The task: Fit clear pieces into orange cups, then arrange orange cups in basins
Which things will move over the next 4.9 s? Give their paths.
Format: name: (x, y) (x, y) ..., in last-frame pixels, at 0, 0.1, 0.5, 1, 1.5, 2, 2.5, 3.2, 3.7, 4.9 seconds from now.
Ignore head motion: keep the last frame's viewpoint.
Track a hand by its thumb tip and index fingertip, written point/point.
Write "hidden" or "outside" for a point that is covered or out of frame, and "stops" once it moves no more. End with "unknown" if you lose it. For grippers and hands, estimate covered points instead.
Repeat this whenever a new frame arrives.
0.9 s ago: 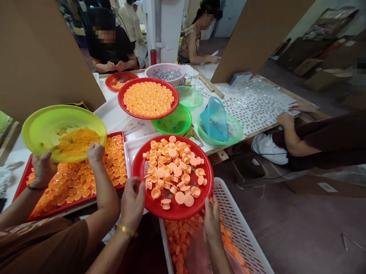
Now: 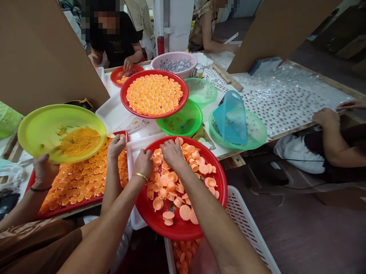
left hand: (150, 158)/(153, 154) (149, 159)/(152, 154) (146, 166)/(146, 166) (146, 169)/(149, 172) (150, 161)/(152, 159) (161, 147)/(161, 150) (168, 153)/(168, 155) (170, 144)/(171, 144) (171, 145)/(172, 147) (178, 143)/(177, 146)
right hand: (164, 149)/(161, 148) (164, 149)/(161, 147) (164, 156)/(163, 153) (163, 154)/(160, 154) (169, 151)/(164, 150) (178, 158)/(175, 158) (176, 156)/(179, 156) (177, 148)/(174, 147) (178, 145)/(178, 147) (186, 146)/(184, 148)

